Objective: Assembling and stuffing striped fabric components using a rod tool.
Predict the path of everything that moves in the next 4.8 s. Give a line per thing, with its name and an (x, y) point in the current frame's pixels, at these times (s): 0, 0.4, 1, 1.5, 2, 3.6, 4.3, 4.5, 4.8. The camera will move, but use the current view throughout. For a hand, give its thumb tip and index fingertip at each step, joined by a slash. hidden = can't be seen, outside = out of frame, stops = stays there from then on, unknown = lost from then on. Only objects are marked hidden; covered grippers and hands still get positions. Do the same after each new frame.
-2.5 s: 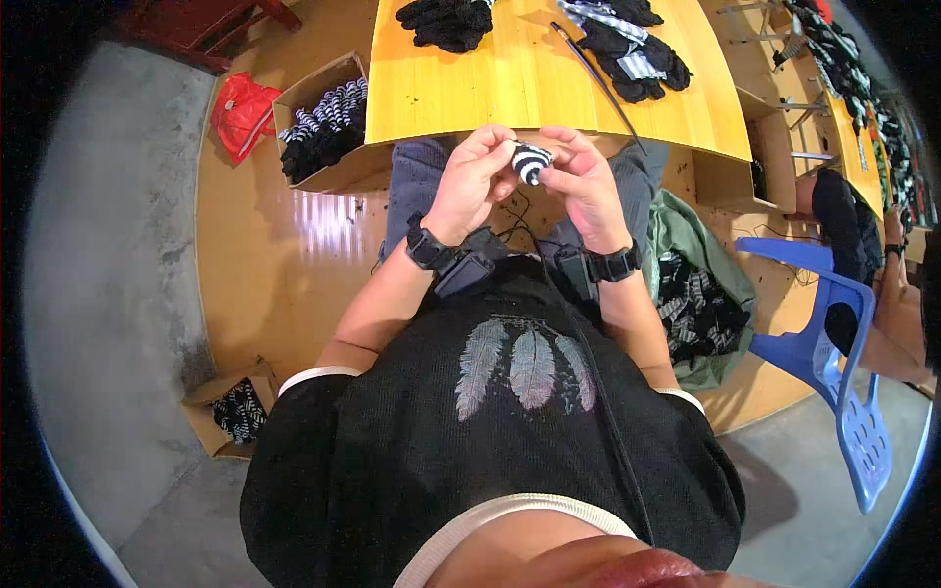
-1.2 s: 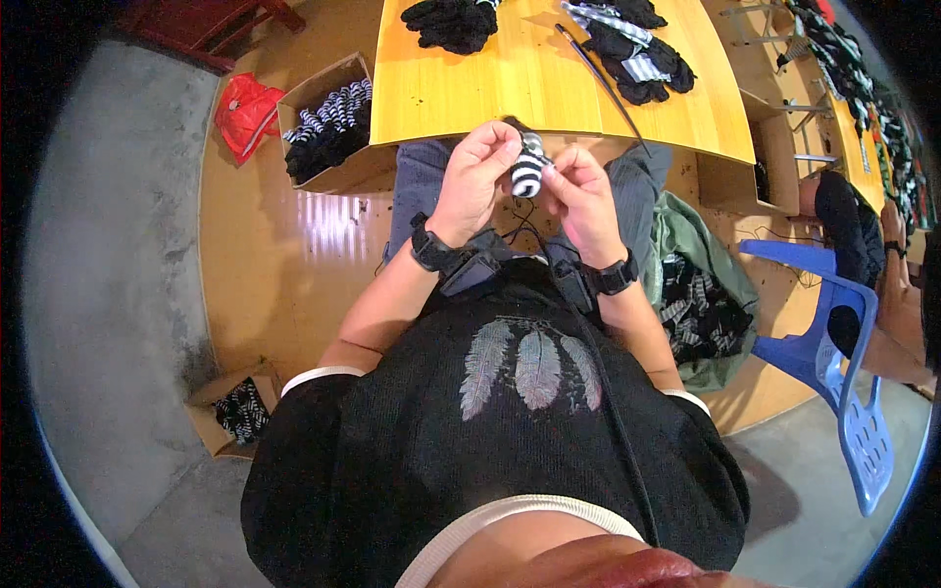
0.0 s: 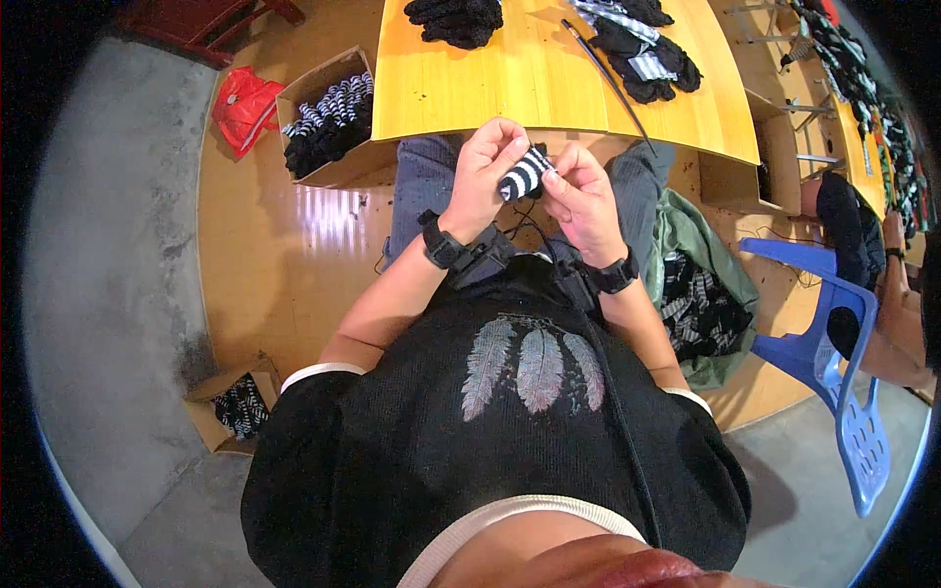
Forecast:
black-and-white striped fabric piece with black end: (523, 173) (534, 184) (530, 193) (534, 168) (483, 128) (510, 85) (524, 144) (531, 96) (514, 104)
thin black rod tool: (610, 81) (610, 81) (610, 81) (610, 81) (610, 81) hidden (552, 187) hidden hidden
left hand: (524, 140)/(525, 144) (522, 140)/(524, 142) (527, 149)/(528, 153) (534, 147)/(541, 137) (483, 82)/(493, 95) (537, 88)/(552, 119) (487, 29)/(517, 62) (547, 83)/(564, 119) (521, 79)/(563, 103)
right hand: (550, 173)/(564, 177) (549, 167)/(560, 168) (560, 181)/(571, 182) (559, 181)/(567, 179) (581, 145)/(589, 137) (554, 174)/(535, 195) (562, 192)/(544, 207) (566, 190)/(550, 201) (559, 183)/(544, 199)

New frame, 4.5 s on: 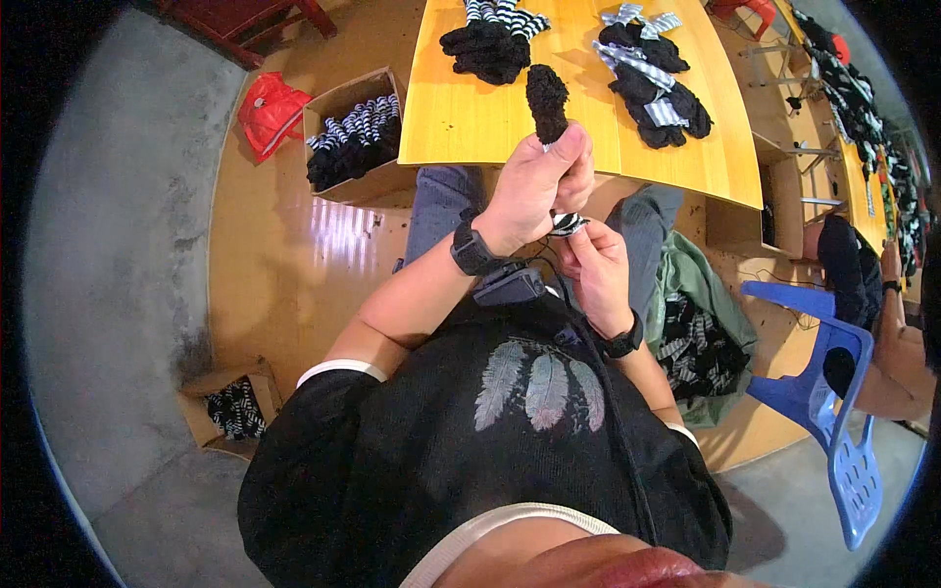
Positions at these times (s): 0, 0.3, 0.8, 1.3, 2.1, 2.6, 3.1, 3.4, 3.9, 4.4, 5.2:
black-and-white striped fabric piece with black end: (551, 135) (535, 142) (542, 149) (560, 151) (564, 166) (538, 148) (537, 153) (515, 167) (550, 158) (547, 151) (503, 79)
thin black rod tool: hidden hidden hidden hidden hidden hidden (577, 242) hidden hidden hidden (609, 176)
left hand: (568, 125)/(580, 160) (544, 119)/(580, 145) (526, 102)/(531, 97) (559, 136)/(552, 144) (565, 153)/(541, 178) (510, 125)/(513, 152) (460, 131)/(482, 91) (488, 147)/(489, 129) (527, 141)/(536, 130) (526, 145)/(536, 150) (437, 65)/(451, 70)
right hand: (577, 227)/(561, 236) (571, 220)/(555, 234) (572, 235)/(557, 242) (571, 218)/(560, 224) (565, 225)/(552, 227) (552, 222)/(540, 235) (573, 221)/(560, 238) (587, 236)/(577, 255) (586, 235)/(572, 249) (573, 223)/(559, 243) (623, 214)/(608, 230)

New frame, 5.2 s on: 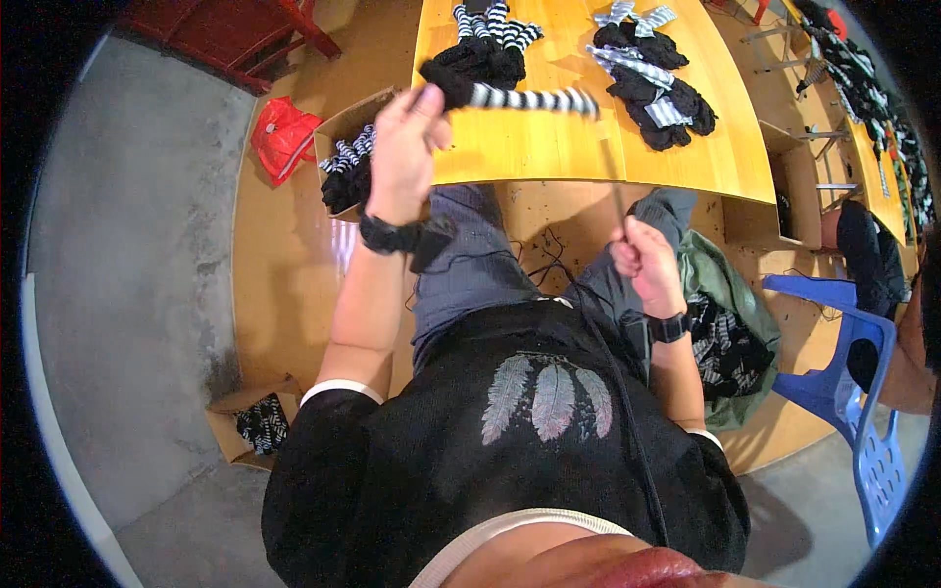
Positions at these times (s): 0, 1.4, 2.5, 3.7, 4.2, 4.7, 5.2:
black-and-white striped fabric piece with black end: hidden (640, 67) (555, 188) (569, 187) (561, 182) (567, 181) (549, 192)
thin black rod tool: (615, 184) hidden (712, 137) stops
left hand: (431, 90)/(445, 93) (494, 164)/(501, 148) (548, 177)/(552, 190) (561, 200)/(559, 200) (546, 190)/(542, 189) (560, 201)/(561, 194) (542, 174)/(547, 182)
right hand: (632, 220)/(619, 239) (657, 74)/(662, 70) (572, 193)/(563, 189) (575, 191)/(581, 182) (577, 190)/(585, 173) (572, 194)/(581, 178) (574, 192)/(573, 178)

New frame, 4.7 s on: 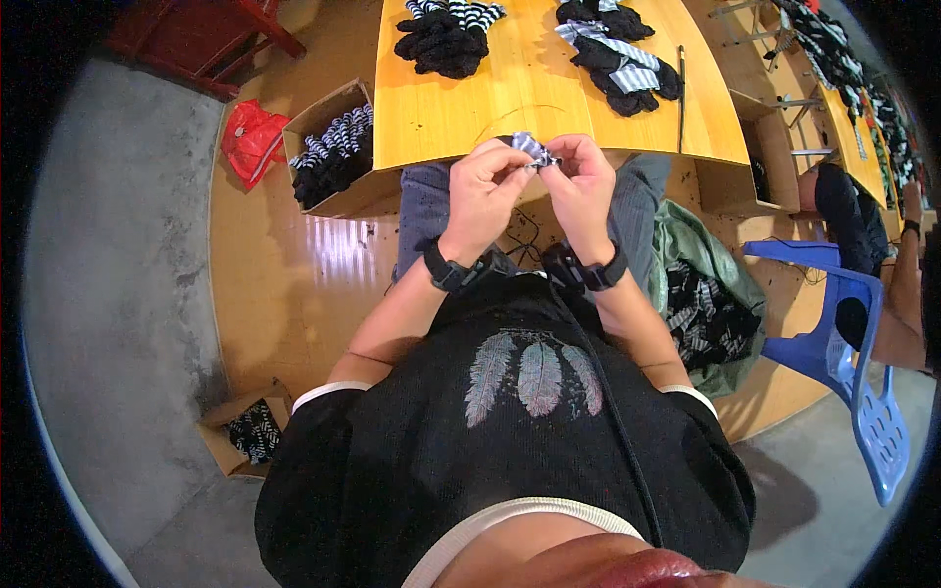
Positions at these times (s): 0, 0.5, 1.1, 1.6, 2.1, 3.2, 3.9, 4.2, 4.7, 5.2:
black-and-white striped fabric piece with black end: (535, 151) (518, 164) (520, 179) (523, 164) (518, 182) (595, 161) (549, 224) (557, 204) (553, 214) (565, 198)
left hand: (529, 171)/(529, 164) (509, 147)/(515, 155) (505, 151)/(514, 160) (518, 159)/(514, 164) (508, 159)/(513, 168) (333, 168)/(345, 167) (534, 174)/(545, 174) (527, 155)/(532, 159) (537, 157)/(536, 153) (427, 128)/(438, 128)
right hand: (541, 164)/(549, 147) (543, 161)/(541, 148) (529, 194)/(525, 162) (538, 182)/(547, 175) (531, 184)/(538, 179) (626, 152)/(610, 134) (585, 231)/(585, 224) (589, 195)/(578, 189) (566, 179)/(563, 179) (587, 153)/(572, 146)

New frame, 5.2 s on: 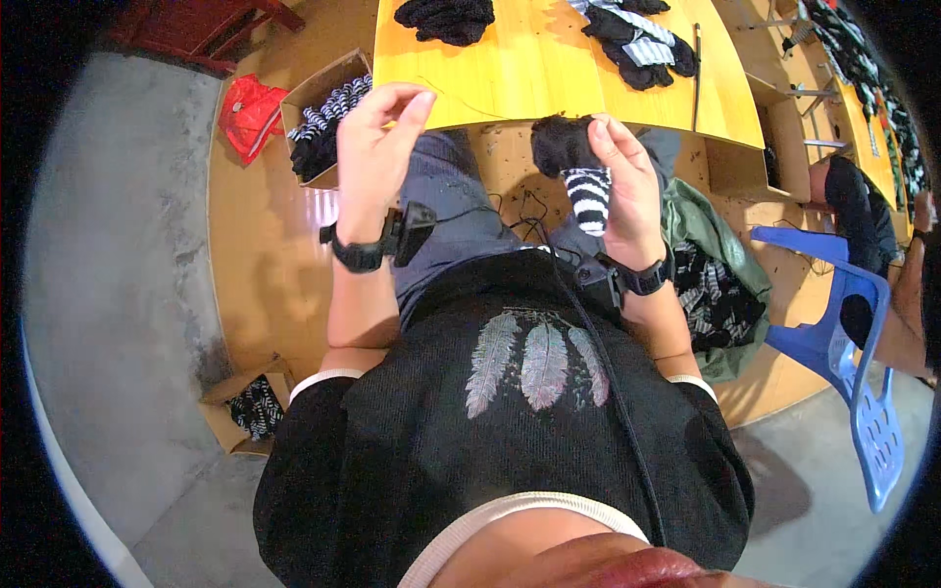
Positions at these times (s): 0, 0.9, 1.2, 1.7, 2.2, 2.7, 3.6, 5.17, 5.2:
black-and-white striped fabric piece with black end: (578, 171) (537, 150) (550, 150) (548, 141) (557, 151) (535, 166) (522, 126) (552, 145) (553, 144)
left hand: (433, 93)/(444, 93) (521, 131)/(523, 126) (532, 134)/(534, 129) (522, 126)/(524, 126) (526, 130)/(530, 126) (530, 134)/(534, 138) (496, 106)/(518, 106) (554, 190)/(539, 186) (557, 193)/(541, 190)
right hand: (604, 125)/(587, 117) (549, 169)/(559, 143) (546, 172)/(555, 156) (573, 144)/(582, 147) (572, 141)/(578, 138) (557, 159)/(562, 160) (536, 148)/(534, 110) (556, 152)/(557, 124) (557, 152)/(556, 129)

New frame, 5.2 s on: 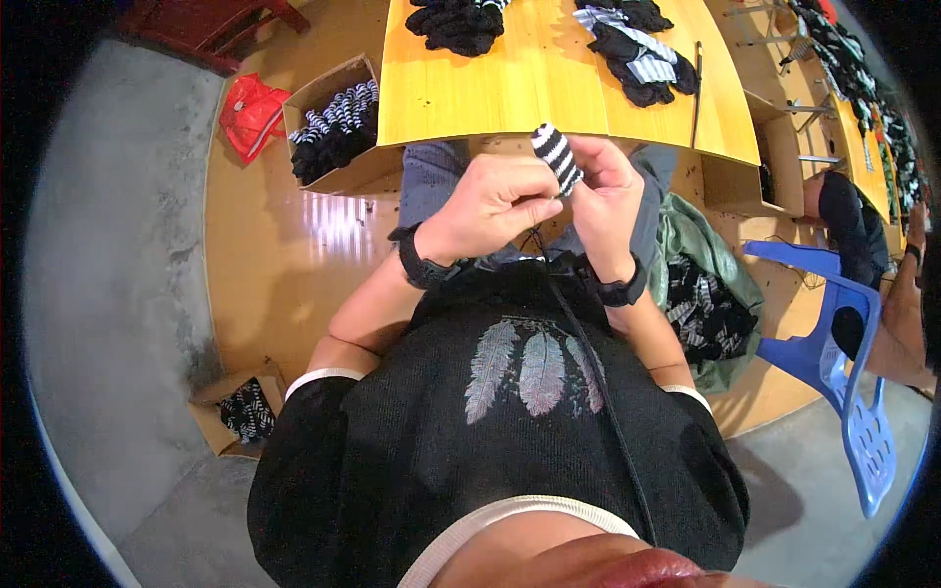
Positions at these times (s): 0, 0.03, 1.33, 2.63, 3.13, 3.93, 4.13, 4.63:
black-and-white striped fabric piece with black end: (556, 159) (557, 158) (579, 120) (491, 78) (492, 83) (508, 52) (543, 67) (487, 101)
thin black rod tool: (698, 94) (698, 94) (698, 94) (579, 150) (554, 157) (557, 163) (554, 166) (546, 174)
left hand: (557, 203)/(543, 199) (560, 206)/(545, 202) (555, 94)/(577, 102) (461, 23)/(481, 42) (476, 22)/(485, 47) (518, 37)/(557, 58) (568, 91)/(597, 127) (427, 8)/(479, 26)
right hand: (559, 166)/(561, 138) (560, 166)/(560, 144) (597, 142)/(598, 135) (626, 236)/(614, 254) (600, 225)/(597, 258) (583, 213)/(579, 247) (582, 194)/(571, 227) (576, 215)/(578, 246)

